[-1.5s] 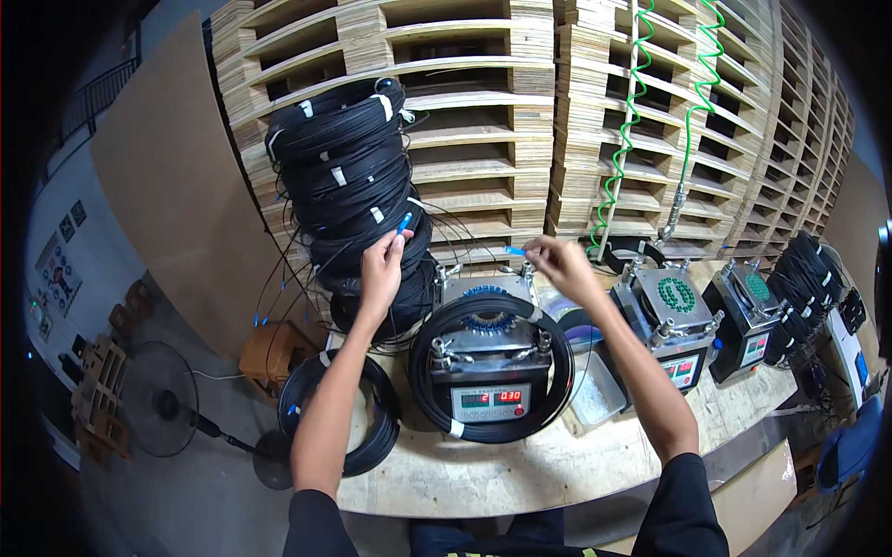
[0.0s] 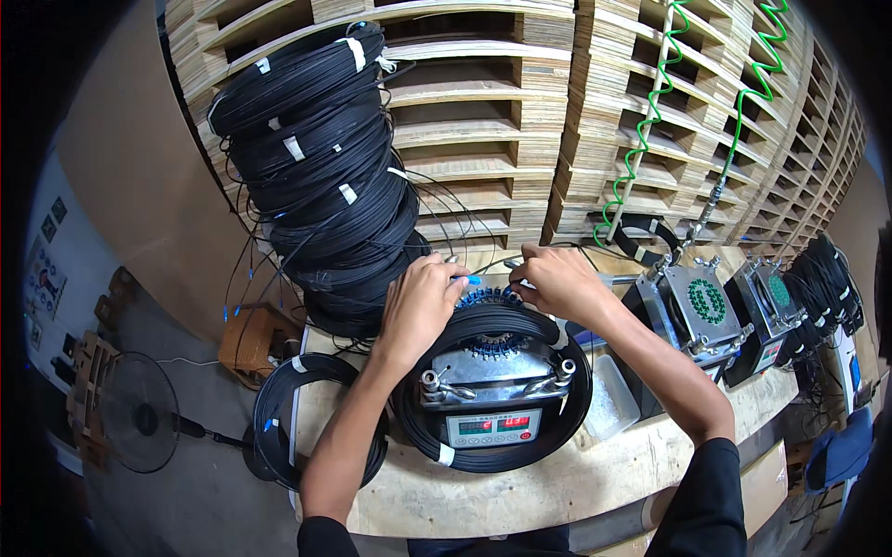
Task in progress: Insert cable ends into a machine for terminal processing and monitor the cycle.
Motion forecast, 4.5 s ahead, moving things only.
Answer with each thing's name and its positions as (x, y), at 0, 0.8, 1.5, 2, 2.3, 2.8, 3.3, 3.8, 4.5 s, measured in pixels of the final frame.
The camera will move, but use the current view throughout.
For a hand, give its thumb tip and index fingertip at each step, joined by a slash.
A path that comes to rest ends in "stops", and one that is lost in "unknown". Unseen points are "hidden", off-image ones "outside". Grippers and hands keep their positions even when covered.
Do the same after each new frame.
left hand: (462, 281)/(461, 274) (458, 292)/(452, 286) (470, 285)/(467, 280) (491, 260)/(493, 257) (491, 247)/(491, 246) (479, 258)/(484, 249) (484, 256)/(488, 251) (487, 254)/(495, 255) (472, 234)/(487, 222)
right hand: (519, 291)/(518, 282) (509, 294)/(505, 286) (528, 301)/(525, 294) (582, 274)/(562, 289) (539, 243)/(531, 247) (492, 258)/(510, 255) (552, 247)/(542, 237) (547, 247)/(534, 235) (549, 242)/(546, 227)

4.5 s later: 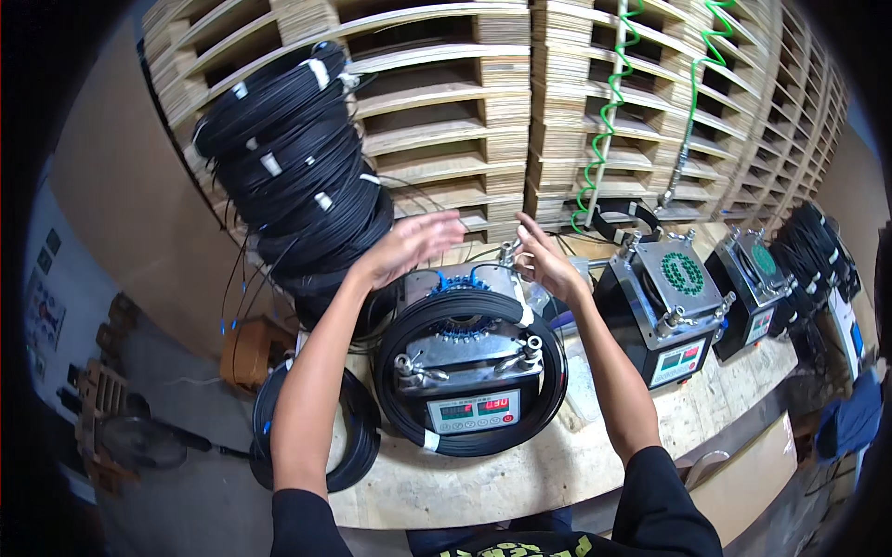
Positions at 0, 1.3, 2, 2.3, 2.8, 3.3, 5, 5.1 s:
left hand: (441, 228)/(457, 216) (383, 246)/(389, 256) (397, 247)/(406, 251) (376, 262)/(376, 250) (450, 391)/(424, 387) (402, 380)/(397, 366) (383, 380)/(384, 371) (384, 381)/(385, 372)
right hand: (519, 230)/(518, 217) (518, 238)/(522, 228) (518, 240)/(522, 231) (514, 236)/(520, 228) (578, 295)/(573, 277) (549, 363)/(551, 342) (539, 369)/(548, 362) (541, 368)/(548, 359)

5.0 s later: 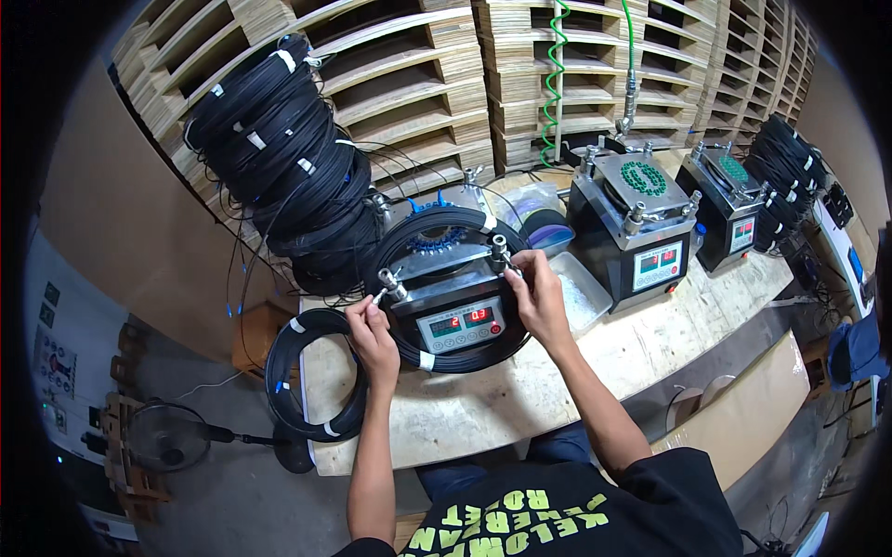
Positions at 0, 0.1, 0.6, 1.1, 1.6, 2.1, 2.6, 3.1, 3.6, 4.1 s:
left hand: (373, 307)/(373, 301) (373, 308)/(374, 301) (372, 307)/(373, 301) (375, 308)/(374, 299) (375, 302)/(375, 295) (376, 303)/(376, 297) (358, 313)/(357, 300) (359, 285)/(385, 293) (362, 289)/(385, 297) (377, 296)/(372, 299)
right hand: (511, 273)/(519, 266) (513, 271)/(518, 262) (519, 263)/(526, 253) (521, 260)/(530, 261) (492, 326)/(496, 312) (500, 328)/(492, 316) (541, 291)/(541, 287) (539, 225)/(532, 249) (539, 221)/(529, 243) (519, 257)/(526, 258)

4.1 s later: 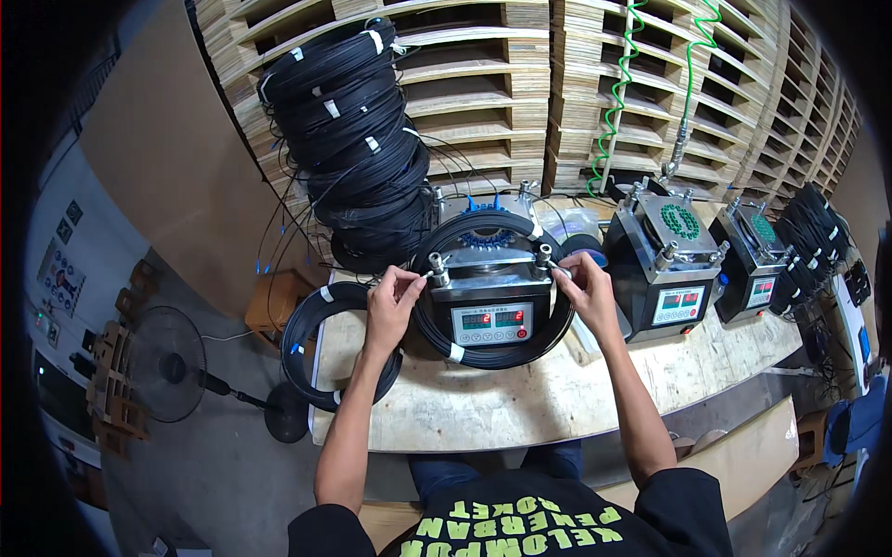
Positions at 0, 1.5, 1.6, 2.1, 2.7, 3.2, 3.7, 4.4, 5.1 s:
left hand: (421, 279)/(415, 281) (424, 192)/(423, 200) (423, 192)/(423, 199) (413, 189)/(424, 206) (431, 186)/(432, 202) (433, 185)/(430, 198) unknown
right hand: (559, 271)/(566, 273) (535, 181)/(539, 197) (535, 180)/(538, 196) (562, 175)/(547, 183) (540, 190)/(539, 199) (543, 188)/(542, 196) (547, 184)/(539, 193) stops

